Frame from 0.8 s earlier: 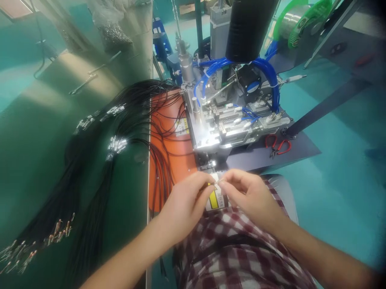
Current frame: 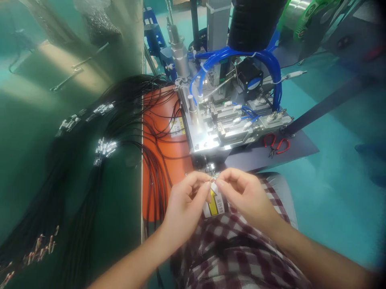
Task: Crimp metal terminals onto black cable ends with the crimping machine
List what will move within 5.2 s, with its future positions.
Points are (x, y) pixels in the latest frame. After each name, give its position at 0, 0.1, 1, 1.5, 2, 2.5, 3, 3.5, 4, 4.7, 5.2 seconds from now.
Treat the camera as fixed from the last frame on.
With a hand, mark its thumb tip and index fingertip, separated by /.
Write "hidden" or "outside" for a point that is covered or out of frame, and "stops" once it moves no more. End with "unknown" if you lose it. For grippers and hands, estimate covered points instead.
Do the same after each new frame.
black cable: (213, 181) (213, 180) (216, 188) (212, 183) (210, 180) (208, 180) (208, 179) (206, 178) (208, 176) (211, 179) (211, 168)
left hand: (212, 183)/(214, 186) (212, 184)/(215, 185) (218, 188)/(216, 194) (213, 183)/(212, 192) (210, 181)/(207, 191) (207, 178)/(204, 189) (207, 180)/(204, 188) (207, 179)/(205, 190) (208, 179)/(208, 181) (214, 180)/(209, 190) (202, 175)/(211, 174)
right hand: (216, 181)/(219, 190) (218, 180)/(217, 185) (219, 183)/(219, 187) (218, 181)/(218, 189) (217, 178)/(215, 184) (210, 180)/(210, 183) (213, 173)/(214, 184) (207, 176)/(210, 184) (210, 175)/(213, 186) (212, 176)/(215, 187) (212, 164)/(218, 172)

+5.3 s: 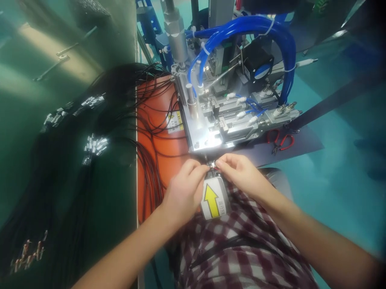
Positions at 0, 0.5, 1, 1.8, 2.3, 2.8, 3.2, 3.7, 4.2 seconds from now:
left hand: (201, 175)/(211, 172) (200, 173)/(210, 167) stops

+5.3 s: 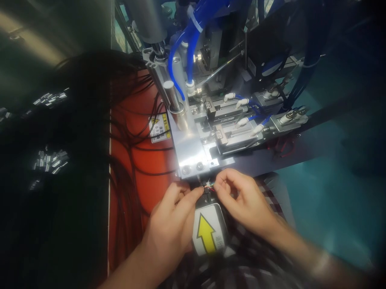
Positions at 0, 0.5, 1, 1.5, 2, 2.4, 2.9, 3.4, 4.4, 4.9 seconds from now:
left hand: (190, 204)/(202, 189) (191, 205)/(203, 190) (191, 203)/(204, 190) (190, 201)/(205, 191) (191, 202)/(205, 191) (190, 204)/(202, 190) (190, 202)/(202, 190) (187, 202)/(202, 190) (183, 199)/(199, 191) (183, 198)/(198, 191)
right hand: (217, 185)/(219, 193) (218, 191)/(219, 199) (219, 189)/(218, 196) (220, 184)/(217, 191) (213, 182)/(211, 188) (210, 177)/(215, 188) (212, 178)/(218, 195) (213, 178)/(221, 194) (213, 176)/(220, 192) (213, 180)/(216, 192)

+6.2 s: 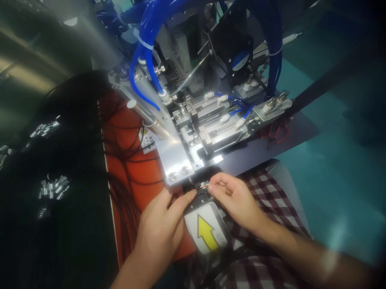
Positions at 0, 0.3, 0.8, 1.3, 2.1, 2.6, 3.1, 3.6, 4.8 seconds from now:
black cable: (200, 189) (200, 190) (198, 190) (175, 206) (172, 208) (172, 208) (165, 202) (161, 191) hidden
left hand: (179, 204)/(194, 194) (177, 204)/(194, 193) (178, 204)/(193, 193) (162, 216)/(170, 211) (150, 230)/(161, 215) (150, 231)/(160, 215) (147, 233)/(159, 208) (146, 224)/(155, 197) (149, 216)/(161, 193)
right hand: (206, 186)/(211, 192) (209, 183)/(213, 193) (206, 180)/(211, 191) (207, 182)/(213, 193) (204, 187)/(215, 194) (237, 193)/(250, 204) (257, 206)/(270, 219) (243, 259)/(257, 258) outside

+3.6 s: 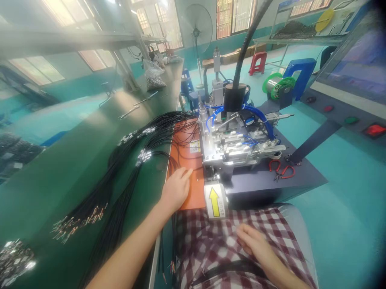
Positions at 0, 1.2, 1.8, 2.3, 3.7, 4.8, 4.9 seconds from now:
black cable: hidden (191, 217) (195, 215) (194, 215) (217, 182) stops
left hand: (186, 180)/(192, 171) (188, 176)/(195, 172) (187, 175)/(196, 173) (188, 175)/(197, 173) (215, 184)/(219, 185) (217, 181)/(216, 186) (217, 180)/(216, 185)
right hand: (233, 227)/(244, 241) (201, 249)/(201, 256) (213, 236)/(206, 231) (204, 243)/(206, 267) (222, 189)/(221, 181) (221, 173)/(217, 175) (220, 177)/(218, 178)

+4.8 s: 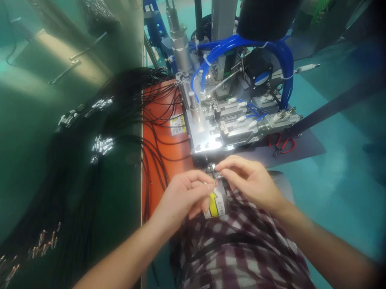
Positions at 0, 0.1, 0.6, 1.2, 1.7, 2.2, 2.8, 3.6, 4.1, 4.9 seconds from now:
black cable: (215, 180) (216, 179) (216, 176) (214, 177) (216, 177) (210, 184) (217, 177) (218, 182) (222, 192) (215, 181)
left hand: (217, 185)/(215, 189) (216, 182)/(214, 188) (216, 176)/(213, 182) (215, 181)/(212, 184) (213, 179)/(214, 183) (207, 189)/(212, 189) (216, 176)/(213, 184) (219, 183)/(216, 188) (225, 192)/(218, 197) (214, 181)/(211, 187)
right hand: (221, 170)/(215, 172) (219, 176)/(217, 177) (219, 174)/(220, 178) (225, 182)/(214, 174) (223, 178)/(221, 183) (213, 186)/(216, 193) (222, 178)/(223, 186) (218, 178)/(222, 188) (218, 183)/(221, 190) (215, 177)/(218, 184)

